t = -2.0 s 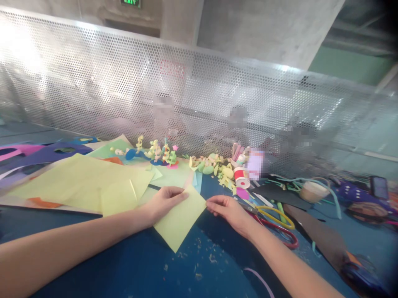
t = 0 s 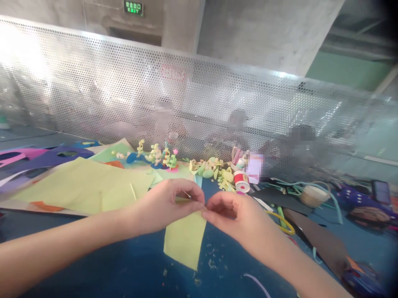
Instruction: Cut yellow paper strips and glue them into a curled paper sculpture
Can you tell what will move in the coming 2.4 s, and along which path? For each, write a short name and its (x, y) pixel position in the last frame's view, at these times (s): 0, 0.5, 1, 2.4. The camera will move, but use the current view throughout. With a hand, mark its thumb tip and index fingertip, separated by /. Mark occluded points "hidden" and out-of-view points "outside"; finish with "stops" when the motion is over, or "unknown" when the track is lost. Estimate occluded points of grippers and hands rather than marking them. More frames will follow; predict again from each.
small yellow paper rectangle: (185, 236) (192, 247) (200, 246) (207, 247)
right hand: (203, 215)/(205, 214) (211, 211)/(208, 213) stops

